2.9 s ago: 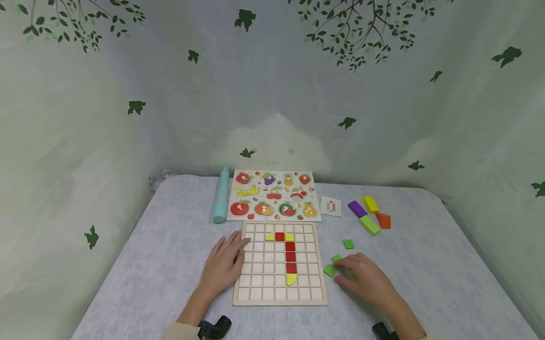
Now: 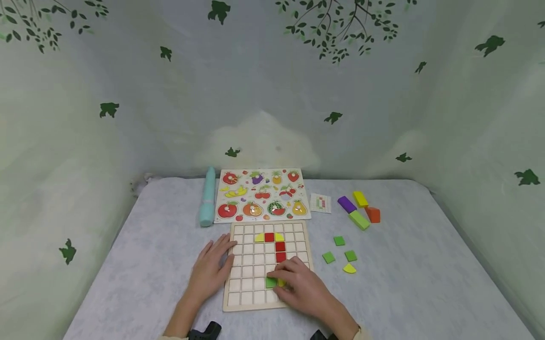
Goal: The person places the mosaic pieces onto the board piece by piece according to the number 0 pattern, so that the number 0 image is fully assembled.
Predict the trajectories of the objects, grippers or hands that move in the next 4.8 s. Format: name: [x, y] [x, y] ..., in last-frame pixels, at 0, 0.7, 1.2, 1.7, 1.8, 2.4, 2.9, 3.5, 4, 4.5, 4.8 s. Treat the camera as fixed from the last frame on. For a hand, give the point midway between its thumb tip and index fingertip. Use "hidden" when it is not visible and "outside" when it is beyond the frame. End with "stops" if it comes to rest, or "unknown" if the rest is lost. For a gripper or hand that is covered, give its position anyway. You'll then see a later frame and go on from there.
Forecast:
yellow quarter-circle mosaic tile: [349, 269] [349, 269] [349, 269] [347, 268] [346, 268] [337, 268] [304, 270] [266, 280] [260, 282] stops
right hand: [262, 284] [290, 271] [326, 265] [336, 270] [336, 269] [325, 271] [294, 274] [255, 283] [250, 285] [261, 285] [280, 279]

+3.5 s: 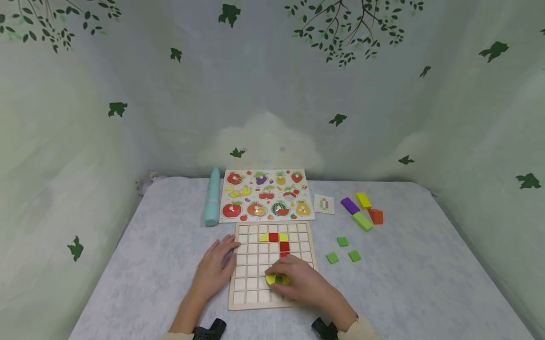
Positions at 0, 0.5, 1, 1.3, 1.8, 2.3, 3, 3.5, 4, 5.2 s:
green square mosaic tile: [332, 257] [332, 257] [332, 257] [332, 257] [332, 257] [333, 258] [330, 258] [330, 258] [318, 259] [263, 270]
right hand: [260, 282] [255, 284] [265, 284] [284, 278] [314, 261] [323, 259] [320, 260] [319, 260] [309, 258] [254, 274]

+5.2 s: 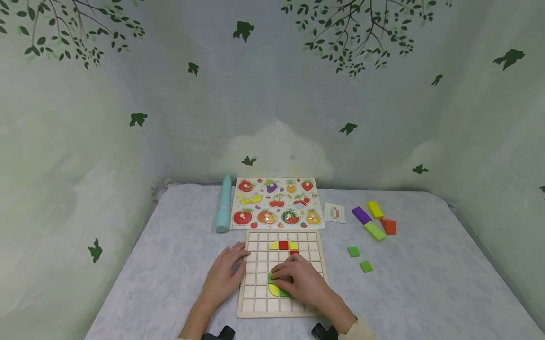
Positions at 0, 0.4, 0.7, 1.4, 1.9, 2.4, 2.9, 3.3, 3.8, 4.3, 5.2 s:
green square mosaic tile: [353, 251] [353, 251] [353, 251] [353, 251] [353, 251] [354, 252] [356, 258] [355, 262] [354, 262] [334, 252] [280, 263]
right hand: [263, 281] [270, 279] [288, 277] [336, 266] [350, 257] [349, 257] [348, 261] [346, 264] [344, 260] [325, 254] [272, 263]

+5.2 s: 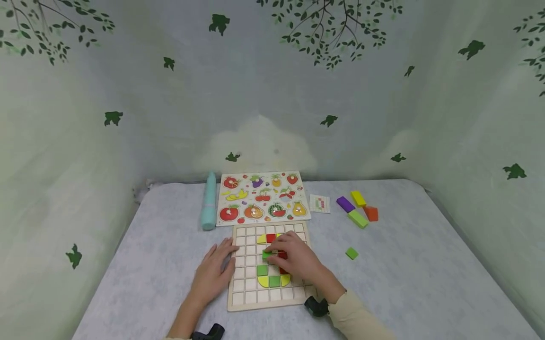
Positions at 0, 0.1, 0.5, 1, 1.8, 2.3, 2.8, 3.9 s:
green square mosaic tile: [352, 253] [352, 253] [352, 253] [352, 253] [352, 253] [352, 253] [352, 255] [289, 242]
right hand: [259, 257] [255, 258] [250, 261] [254, 262] [297, 258] [323, 253] [342, 257] [281, 245]

